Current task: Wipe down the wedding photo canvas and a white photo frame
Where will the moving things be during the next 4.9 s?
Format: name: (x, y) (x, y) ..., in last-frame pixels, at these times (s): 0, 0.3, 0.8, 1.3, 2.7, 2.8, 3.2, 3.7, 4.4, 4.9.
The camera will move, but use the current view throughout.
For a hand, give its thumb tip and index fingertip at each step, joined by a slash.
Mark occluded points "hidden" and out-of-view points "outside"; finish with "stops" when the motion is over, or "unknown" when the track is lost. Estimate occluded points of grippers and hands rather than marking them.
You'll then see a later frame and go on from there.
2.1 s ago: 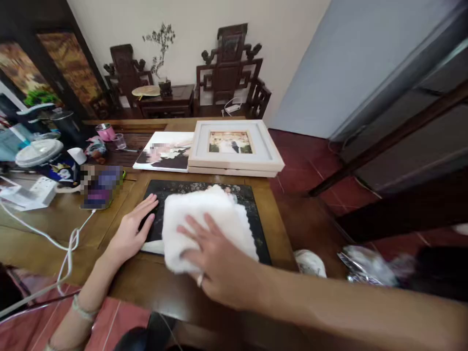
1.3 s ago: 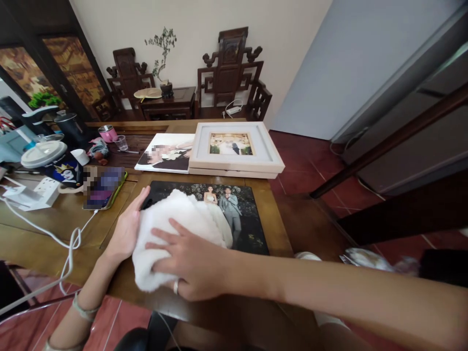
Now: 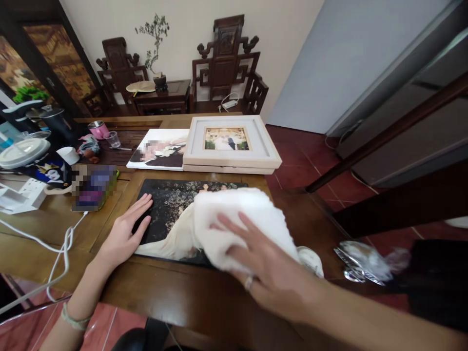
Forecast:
white fluffy cloth: (241, 226) (229, 240) (240, 232) (225, 191) (212, 231) (219, 218) (235, 202) (221, 195) (215, 201) (199, 250)
right hand: (237, 264)/(217, 258) (225, 286)/(205, 275) (237, 276)/(221, 273) (212, 212)/(203, 209) (207, 278)/(190, 267) (212, 252)/(196, 242) (221, 232)/(206, 221) (212, 222)/(198, 214) (205, 233)/(191, 225) (197, 298)/(180, 284)

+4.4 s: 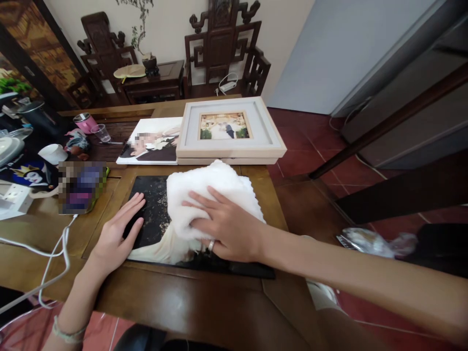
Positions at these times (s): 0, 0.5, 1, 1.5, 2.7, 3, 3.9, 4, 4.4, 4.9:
white fluffy cloth: (211, 200) (194, 256) (211, 211) (203, 193) (175, 183) (236, 186) (166, 202) (168, 221) (229, 190) (227, 249)
left hand: (144, 220)/(147, 201) (141, 221)/(146, 201) (143, 221)/(146, 202) (140, 220)/(145, 202) (140, 220)/(145, 203) (141, 221)/(146, 203) (105, 214)/(122, 190) (105, 215)/(122, 190) (141, 220)/(144, 202) (141, 221)/(145, 202)
right hand: (200, 237)/(185, 227) (192, 313)/(175, 296) (194, 255)/(181, 242) (190, 224)/(177, 214) (154, 194)/(152, 197) (221, 199)/(213, 201) (147, 235)/(138, 226) (151, 265)/(138, 257) (222, 218)/(209, 219) (222, 305)/(201, 294)

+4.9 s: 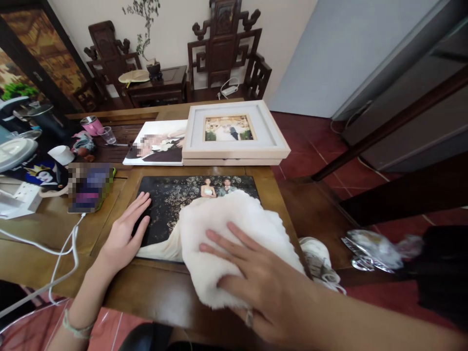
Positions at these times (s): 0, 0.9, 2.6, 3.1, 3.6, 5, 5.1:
white fluffy cloth: (235, 246) (263, 206) (380, 114) hidden hidden (252, 209) (248, 202)
wedding photo canvas with back stand: (200, 217) (191, 227) (229, 129) (216, 217) (205, 235) (195, 216) (195, 216)
left hand: (150, 218)/(154, 200) (128, 234)/(117, 210) (171, 255)/(182, 230) (127, 218)/(139, 213) (145, 207)/(149, 204) (152, 212)/(145, 192) (151, 215)/(148, 193)
right hand: (232, 300)/(211, 289) (254, 232)/(240, 233) (291, 70)/(302, 29) unknown

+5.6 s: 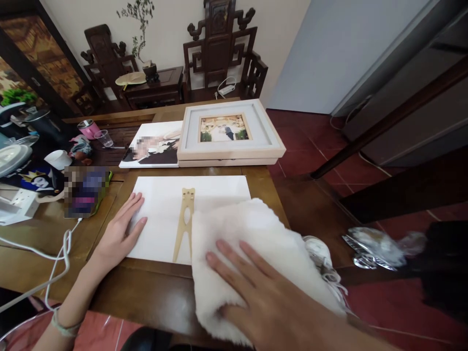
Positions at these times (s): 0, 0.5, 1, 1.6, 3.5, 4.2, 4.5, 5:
white fluffy cloth: (256, 268) (237, 190) (239, 209) (242, 246) (175, 246) (177, 184) (245, 193) (238, 197)
left hand: (146, 220)/(145, 199) (145, 220)/(145, 200) (145, 220)/(146, 200) (141, 218)/(146, 199) (125, 212)/(135, 193) (143, 220)/(146, 200) stops
right hand: (241, 314)/(220, 305) (238, 224)/(210, 214) (245, 249)/(216, 240) (234, 294)/(208, 277) (164, 282)/(153, 272) (152, 183)/(157, 190) (231, 209)/(222, 213) (245, 226)/(218, 226)

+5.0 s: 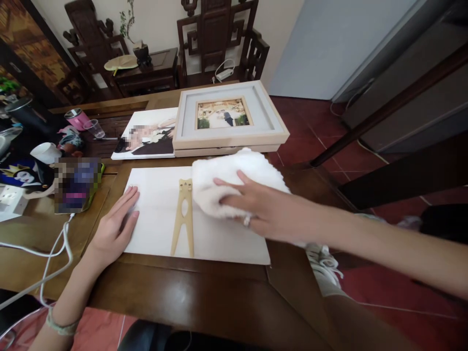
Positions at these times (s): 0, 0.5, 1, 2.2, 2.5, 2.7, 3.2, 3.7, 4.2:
white fluffy cloth: (238, 187) (251, 249) (238, 178) (195, 229) (194, 189) (188, 255) (185, 188) (181, 203) (155, 238)
left hand: (140, 214)/(142, 193) (139, 214)/(142, 193) (138, 214)/(141, 193) (135, 213)/(140, 193) (135, 213)/(139, 194) (135, 213)/(140, 193) (133, 213)/(140, 193) (133, 213)/(140, 194) (100, 206)/(115, 183)
right hand: (246, 217)/(217, 218) (259, 294)/(225, 291) (236, 205)/(210, 197) (179, 267)/(162, 252) (173, 216)/(163, 207) (148, 297)/(160, 283) (164, 216)/(153, 205) (162, 239)/(150, 227) (144, 283)/(135, 274)

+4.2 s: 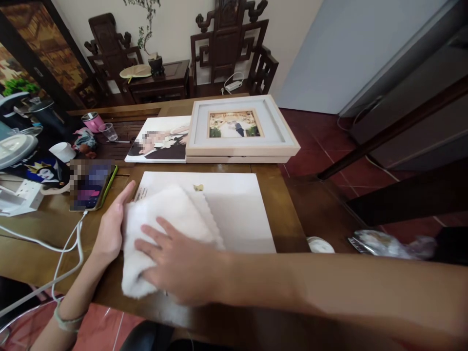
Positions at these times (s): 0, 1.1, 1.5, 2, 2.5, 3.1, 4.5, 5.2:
white fluffy cloth: (168, 239) (239, 188) (255, 247) (248, 184) (253, 218) (264, 251) (206, 217) (191, 222)
left hand: (119, 204)/(132, 184) (148, 215)/(152, 197) (150, 215)/(154, 196) unknown
right hand: (158, 282)/(148, 273) (210, 184)/(210, 195) (258, 287)/(238, 291) (234, 204)/(216, 202) (242, 243)/(220, 244) (239, 295)/(229, 293) (185, 261)/(174, 250) (167, 265)/(160, 257)

